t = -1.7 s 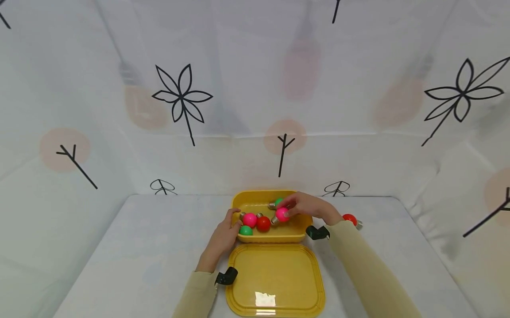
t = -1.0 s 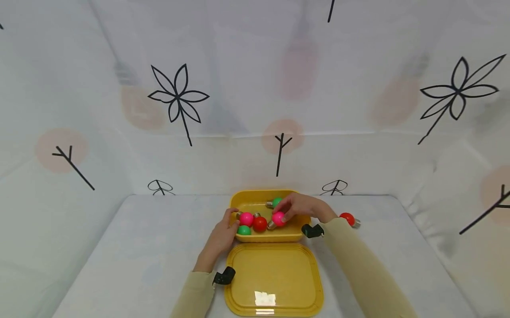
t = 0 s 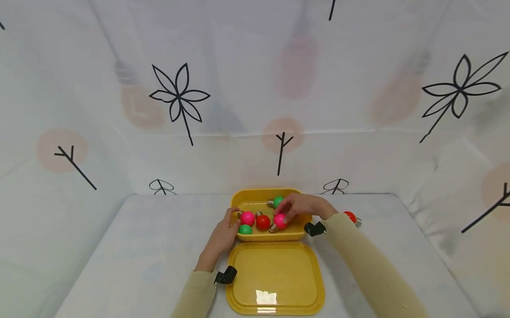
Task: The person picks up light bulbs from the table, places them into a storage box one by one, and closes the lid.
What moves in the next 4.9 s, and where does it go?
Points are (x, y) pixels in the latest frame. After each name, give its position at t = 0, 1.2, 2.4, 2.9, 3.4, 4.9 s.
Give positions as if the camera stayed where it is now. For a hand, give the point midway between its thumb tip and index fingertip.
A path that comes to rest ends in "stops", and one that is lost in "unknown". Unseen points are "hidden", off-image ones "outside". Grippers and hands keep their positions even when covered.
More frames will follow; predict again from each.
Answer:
right hand: (286, 219) (284, 218) (284, 214) (283, 213) (282, 211) (298, 204)

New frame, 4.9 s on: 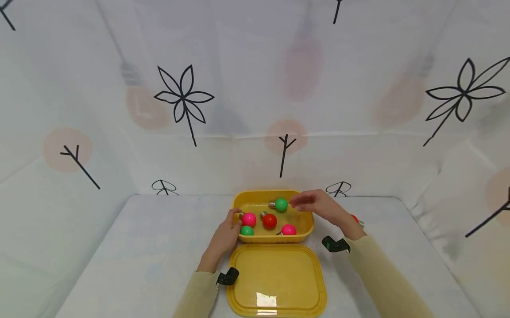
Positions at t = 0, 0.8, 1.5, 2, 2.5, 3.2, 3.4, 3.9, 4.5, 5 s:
right hand: (300, 206) (312, 206) (331, 204) (343, 205) (357, 208) (362, 214) (361, 216) (361, 221) stops

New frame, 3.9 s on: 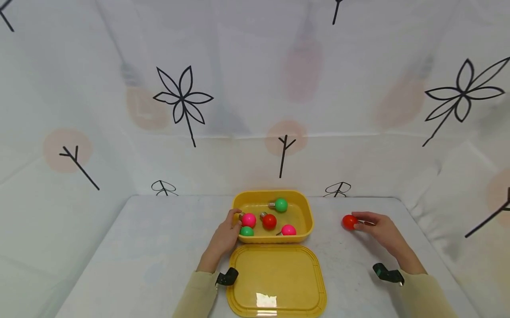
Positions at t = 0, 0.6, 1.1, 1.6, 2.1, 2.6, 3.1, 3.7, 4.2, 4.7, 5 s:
red light bulb: (349, 223) (350, 223) (350, 223) (350, 223) (350, 223) (348, 221) (344, 220) (338, 219) (332, 217) (325, 216) (321, 216)

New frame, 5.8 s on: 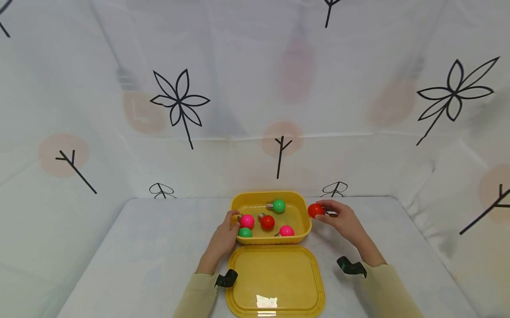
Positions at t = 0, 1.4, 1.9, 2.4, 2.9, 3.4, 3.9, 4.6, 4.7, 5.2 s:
red light bulb: (316, 211) (288, 203) (284, 204) (281, 209) (281, 210) (278, 215) stops
right hand: (323, 211) (295, 202) (291, 204) (288, 207) (288, 209) (284, 214) stops

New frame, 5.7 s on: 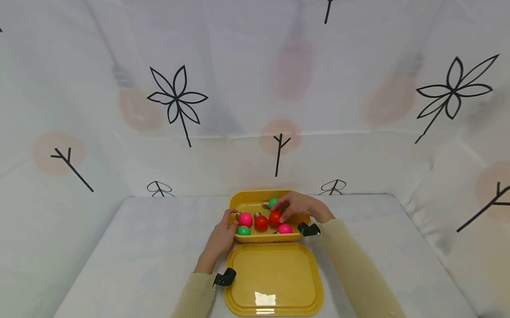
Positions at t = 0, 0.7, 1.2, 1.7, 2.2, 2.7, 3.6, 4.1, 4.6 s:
left hand: (245, 218) (245, 218) (245, 217) (245, 217) (245, 217) (245, 217) (243, 216) (238, 220) (237, 229)
right hand: (283, 217) (283, 218) (282, 216) (283, 211) (281, 204) (284, 199) (303, 212) (307, 219) (314, 231)

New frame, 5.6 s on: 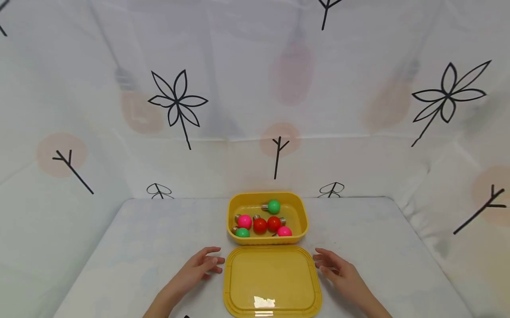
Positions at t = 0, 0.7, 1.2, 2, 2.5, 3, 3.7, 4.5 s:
left hand: (227, 255) (227, 258) (228, 257) (231, 260) (230, 262) (231, 267) (231, 269) (231, 265)
right hand: (323, 259) (321, 271) stops

